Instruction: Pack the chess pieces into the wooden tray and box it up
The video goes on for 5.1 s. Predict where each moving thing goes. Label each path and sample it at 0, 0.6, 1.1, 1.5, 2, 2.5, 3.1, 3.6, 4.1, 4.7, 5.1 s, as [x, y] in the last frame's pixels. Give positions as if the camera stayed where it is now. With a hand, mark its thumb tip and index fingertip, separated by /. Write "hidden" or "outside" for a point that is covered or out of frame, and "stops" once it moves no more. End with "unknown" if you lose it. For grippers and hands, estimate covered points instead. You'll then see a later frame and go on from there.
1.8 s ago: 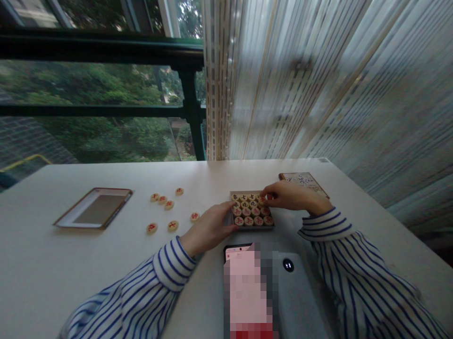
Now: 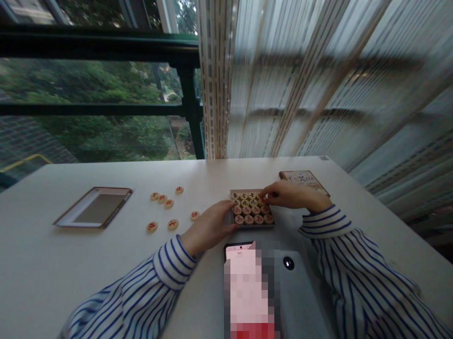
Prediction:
left hand: [237, 225]/[239, 204] [237, 225]/[239, 204] [238, 225]/[239, 204] [238, 225]/[239, 205] [238, 226]/[239, 204] [238, 225]/[239, 204] [238, 224]/[239, 203] [239, 222]/[239, 201] [221, 201]/[218, 184] [189, 194]/[188, 182] [157, 208]/[159, 200]
right hand: [267, 201]/[261, 201] [267, 201]/[261, 201] [267, 199]/[261, 197] [266, 193]/[260, 189] [265, 192]/[259, 191] [265, 191]/[259, 191] [266, 187]/[261, 186] [265, 186]/[260, 187] [259, 183]/[253, 182] [243, 185]/[236, 184] [218, 190]/[214, 188]

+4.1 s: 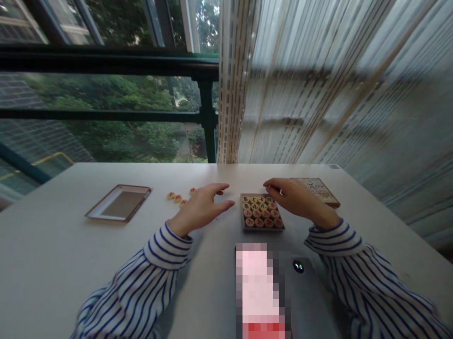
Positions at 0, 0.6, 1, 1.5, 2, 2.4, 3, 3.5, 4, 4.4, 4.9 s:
left hand: [234, 203]/[231, 187] [205, 195]/[204, 183] [176, 206]/[177, 199] [169, 211]/[169, 207] [176, 227]/[176, 214] [173, 227]/[175, 215] stops
right hand: [269, 188]/[264, 187] [255, 189]/[248, 187] [232, 192]/[228, 190] [203, 208]/[200, 207] [193, 226]/[191, 227] [193, 230]/[189, 228] stops

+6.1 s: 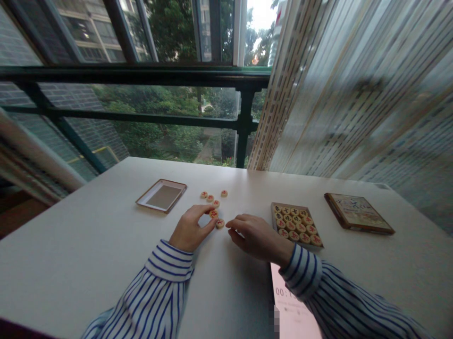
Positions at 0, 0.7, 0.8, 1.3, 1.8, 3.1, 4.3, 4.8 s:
round wooden chess piece with red character: [213, 214] [222, 217] [222, 217] [223, 218] [227, 221] [239, 214] [287, 192] [282, 195]
left hand: [215, 218]/[216, 208] [224, 221]/[224, 211] [225, 222]/[225, 211] [226, 223]/[225, 212] [229, 226]/[227, 216] [244, 219]/[239, 210] [294, 201]/[288, 190] [291, 202]/[286, 194]
right hand: [232, 231]/[226, 230] [238, 224]/[233, 223] [239, 223]/[235, 223] [248, 219]/[242, 218] [259, 219]/[253, 218] [302, 204]/[290, 199] [321, 198]/[307, 194] [310, 199]/[297, 197]

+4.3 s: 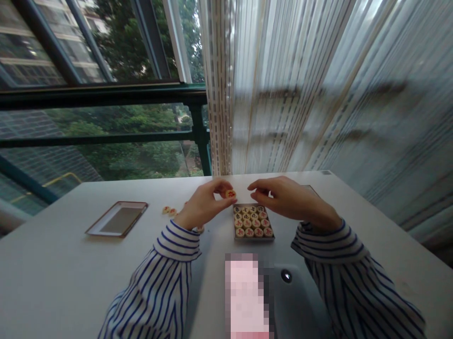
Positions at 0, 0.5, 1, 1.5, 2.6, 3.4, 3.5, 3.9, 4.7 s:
round wooden chess piece with red character: [231, 194] [230, 197] [231, 199] [236, 200] [242, 197] [244, 197] [244, 197] [244, 197] [248, 200]
left hand: [236, 201]/[232, 192] [237, 202]/[235, 195] [235, 198]/[233, 197] [239, 195]/[239, 197] [242, 197]/[243, 193] [244, 197]/[244, 195] [244, 197]/[244, 195] [244, 198]/[245, 194] [234, 205]/[233, 199]
right hand: [255, 194]/[248, 192] [251, 196]/[245, 196] [251, 197]/[244, 196] [248, 198]/[243, 197] [250, 198]/[243, 197] [248, 199]/[243, 196] [248, 200]/[242, 196] [247, 200]/[242, 196] [250, 202]/[248, 199]

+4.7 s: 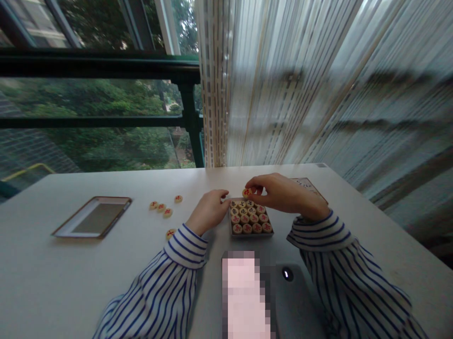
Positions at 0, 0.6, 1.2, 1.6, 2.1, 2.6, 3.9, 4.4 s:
round wooden chess piece with red character: [247, 193] [251, 195] [253, 199] [253, 201] [254, 203] stops
left hand: [231, 199]/[229, 192] [233, 207]/[234, 206] stops
right hand: [250, 196]/[246, 193] [254, 197]/[251, 196] [255, 201]/[253, 201] [259, 204]/[256, 206] [257, 206]/[254, 206] [256, 207]/[253, 208] stops

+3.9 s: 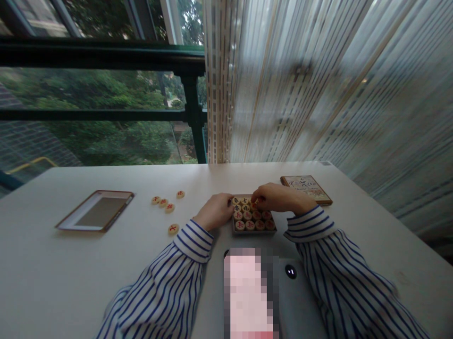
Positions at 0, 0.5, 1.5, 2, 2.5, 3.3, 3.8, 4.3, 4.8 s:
left hand: [235, 206]/[238, 203] [234, 206]/[238, 204] [235, 206]/[239, 204] [233, 203]/[235, 197] [234, 197]/[234, 191] [205, 178]/[205, 178] [178, 186]/[181, 175] [162, 193]/[166, 180] [178, 195]/[178, 186]
right hand: [260, 204]/[253, 204] [260, 205]/[253, 205] [262, 201]/[254, 200] [259, 184]/[256, 185] [258, 179]/[254, 179] [252, 174]/[249, 176] [243, 182]/[239, 182] [226, 191]/[224, 189] [200, 188]/[199, 186]

